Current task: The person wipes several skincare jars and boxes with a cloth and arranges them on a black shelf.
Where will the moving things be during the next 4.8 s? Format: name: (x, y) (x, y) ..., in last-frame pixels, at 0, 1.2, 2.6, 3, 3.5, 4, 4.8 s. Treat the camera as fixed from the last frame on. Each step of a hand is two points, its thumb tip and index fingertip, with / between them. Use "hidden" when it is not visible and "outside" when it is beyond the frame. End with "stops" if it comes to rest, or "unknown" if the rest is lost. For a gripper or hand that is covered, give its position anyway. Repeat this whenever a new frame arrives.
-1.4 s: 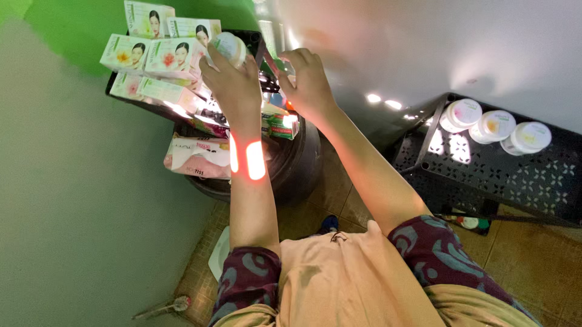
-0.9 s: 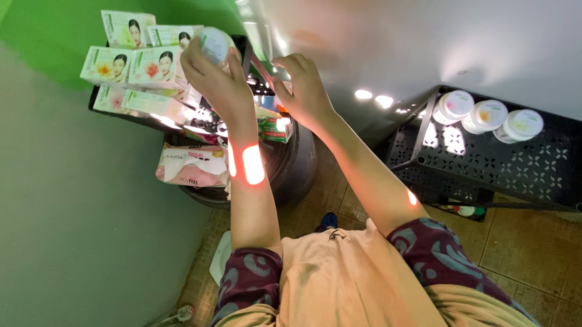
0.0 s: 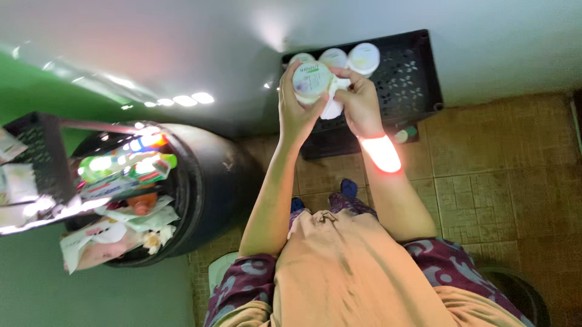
white jar with purple flower lid: (311, 81) (361, 88) (360, 87) (360, 88) (368, 80) (359, 76) (363, 79)
white wiping cloth: (334, 98) (372, 90) (384, 90) (383, 82) (392, 78) (367, 97) (387, 80)
left hand: (327, 95)/(296, 62) (377, 101)/(361, 68) (379, 101)/(345, 74) (381, 101)/(348, 74) (380, 101)/(356, 60) (366, 87)/(342, 64) (377, 97)/(354, 55)
right hand: (333, 93)/(329, 70) (380, 99)/(370, 77) (390, 107)/(386, 78) (390, 100)/(383, 72) (391, 88)/(391, 73) (369, 106)/(371, 88) (398, 88)/(396, 70)

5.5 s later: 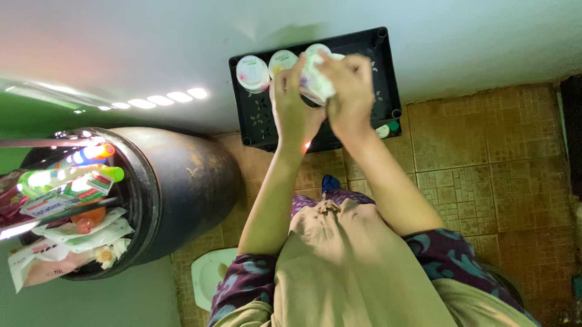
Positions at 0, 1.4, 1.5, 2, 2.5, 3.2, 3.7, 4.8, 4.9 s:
white wiping cloth: (321, 77) (331, 91) (333, 60) (321, 95) (326, 93) (312, 87) (324, 73) (332, 107) (328, 109)
left hand: (324, 99)/(303, 58) (329, 94)/(291, 51) (334, 97)/(297, 58) (318, 82)/(287, 55) (326, 87)/(295, 60) (284, 75)/(309, 70) (282, 77)/(310, 68) (329, 99)/(310, 68) (307, 83)/(296, 64)
right hand: (333, 88)/(318, 65) (338, 93)/(321, 77) (338, 81)/(328, 61) (317, 108)/(311, 93) (318, 100)/(310, 90) (324, 95)/(317, 72) (339, 92)/(324, 75) (331, 72)/(318, 64) (328, 79)/(322, 58)

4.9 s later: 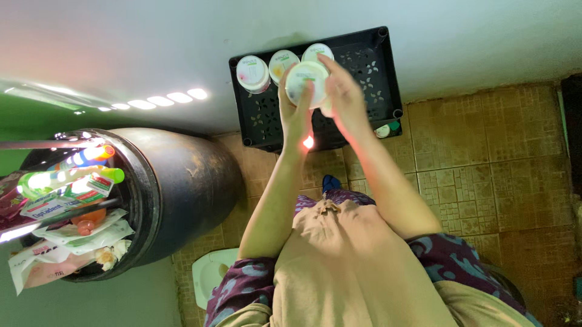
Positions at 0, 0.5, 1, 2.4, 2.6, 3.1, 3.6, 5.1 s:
white jar with purple flower lid: (306, 84) (321, 92) (351, 65) (347, 64) (348, 64) (348, 60) (344, 74) (344, 74)
white wiping cloth: (326, 107) (327, 117) (353, 88) (355, 76) (360, 73) (360, 70) (295, 88) (18, 206)
left hand: (306, 82)/(295, 63) (303, 96)/(299, 81) (333, 104)/(315, 67) (346, 122)/(333, 69) (342, 121)/(321, 72) (336, 120)/(315, 72) (283, 107)/(248, 77) (45, 248)/outside
right hand: (327, 77)/(320, 56) (325, 94)/(328, 73) (360, 62)/(362, 56) (351, 64)/(362, 54) (350, 70)/(368, 57) (340, 68)/(373, 46) (292, 98)/(279, 63) (27, 234)/outside

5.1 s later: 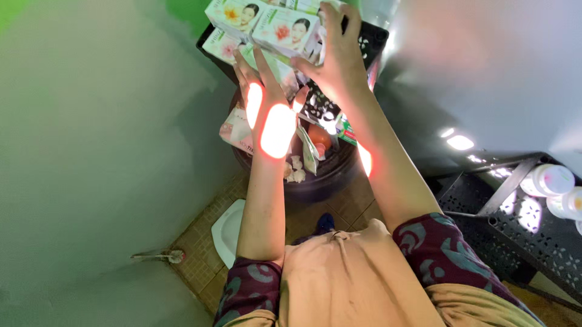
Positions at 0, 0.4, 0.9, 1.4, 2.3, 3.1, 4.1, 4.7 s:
white wiping cloth: (321, 45) (323, 27) (337, 21) (440, 54) (528, 200) (534, 214) (536, 222) (536, 221)
soap box with green flower: (273, 71) (272, 46) (276, 44) (365, 37) (480, 164) (490, 171) (481, 167) (483, 165)
soap box with red flower: (286, 32) outside outside (441, 2) (576, 185) outside outside outside
soap box with green flower: (314, 6) outside outside (468, 7) (568, 175) outside outside outside
left hand: (308, 85)/(254, 46) (303, 62)/(254, 15) (309, 60)/(263, 15) (393, 68)/outside (492, 190)/(490, 146) (508, 196)/(493, 148) (497, 188)/(483, 145) (494, 188)/(489, 144)
right hand: (294, 64)/(325, 4) (299, 56)/outside (310, 45)/outside (395, 58)/(446, 17) (497, 195)/(536, 182) (504, 205)/(546, 194) (503, 224)/(546, 202) (509, 225)/(547, 204)

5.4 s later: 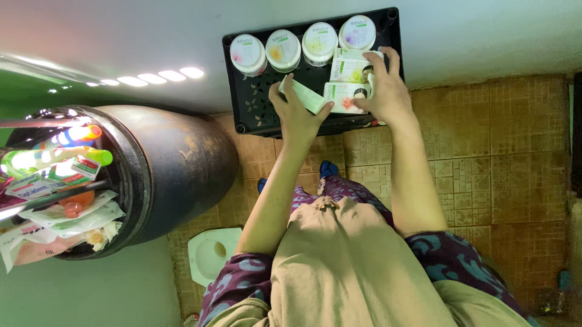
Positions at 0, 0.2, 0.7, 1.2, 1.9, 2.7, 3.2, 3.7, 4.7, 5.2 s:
white wiping cloth: (371, 84) (371, 80) (362, 82) (343, 90) (335, 98) (307, 70) (328, 59) (315, 63) (309, 97) (315, 117)
soap box with green flower: (304, 95) (301, 95) (312, 94) (300, 90) (315, 91) (299, 84) (310, 84) (312, 88) (288, 70) (301, 80)
soap box with red flower: (346, 98) (347, 99) (347, 97) (363, 95) stops
left hand: (331, 105)/(289, 75) (328, 104)/(284, 75) (340, 105)/(298, 74) (326, 104)/(273, 69) (334, 119)/(292, 70) (304, 92)/(294, 74) (314, 100)/(298, 86) (322, 100)/(303, 82) (269, 82)/(283, 70) (302, 83)/(299, 74)
right hand: (355, 107)/(367, 56) (358, 97)/(366, 60) (350, 95)/(357, 68) (336, 110)/(337, 97) (314, 108)/(317, 86) (310, 96)/(299, 71) (345, 73)/(339, 56) (333, 91)/(314, 76) (326, 116)/(311, 102) (318, 89)/(311, 78)

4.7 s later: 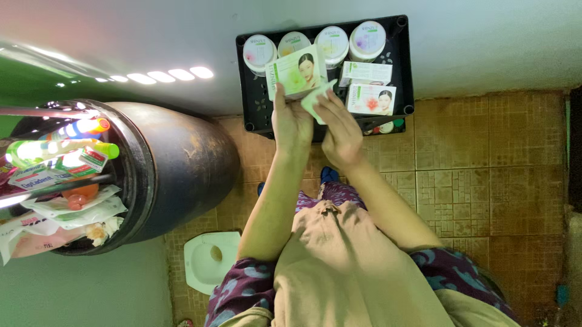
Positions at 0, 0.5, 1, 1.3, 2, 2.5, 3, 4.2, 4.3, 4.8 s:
white wiping cloth: (316, 100) (321, 120) (303, 133) (290, 130) (290, 135) (295, 141) (299, 141) (347, 126) (354, 89) (328, 100)
soap box with green flower: (296, 73) (308, 83) (285, 91) (271, 90) (259, 92) (256, 94) (258, 93) (258, 102) stops
soap box with green flower: (366, 74) (366, 74) (366, 74) (366, 74) (366, 74) (366, 74) (366, 74) (309, 88) (305, 99) (290, 90)
left hand: (276, 84)/(290, 73) (309, 87)/(306, 78) (300, 99)/(269, 82) (284, 100)/(260, 79) (268, 105)/(250, 85) (270, 115)/(246, 93) (275, 115)/(251, 92) (295, 87)/(287, 69) (289, 90)/(289, 71) (270, 86)/(268, 76)
right hand: (333, 119)/(319, 105) (325, 93)/(318, 82) (304, 108)/(297, 91) (287, 103)/(281, 82) (280, 108)/(269, 93) (277, 114)/(265, 104) (281, 114)/(273, 106) (343, 92)/(336, 79) (380, 53)/(368, 50) (335, 94)/(321, 86)

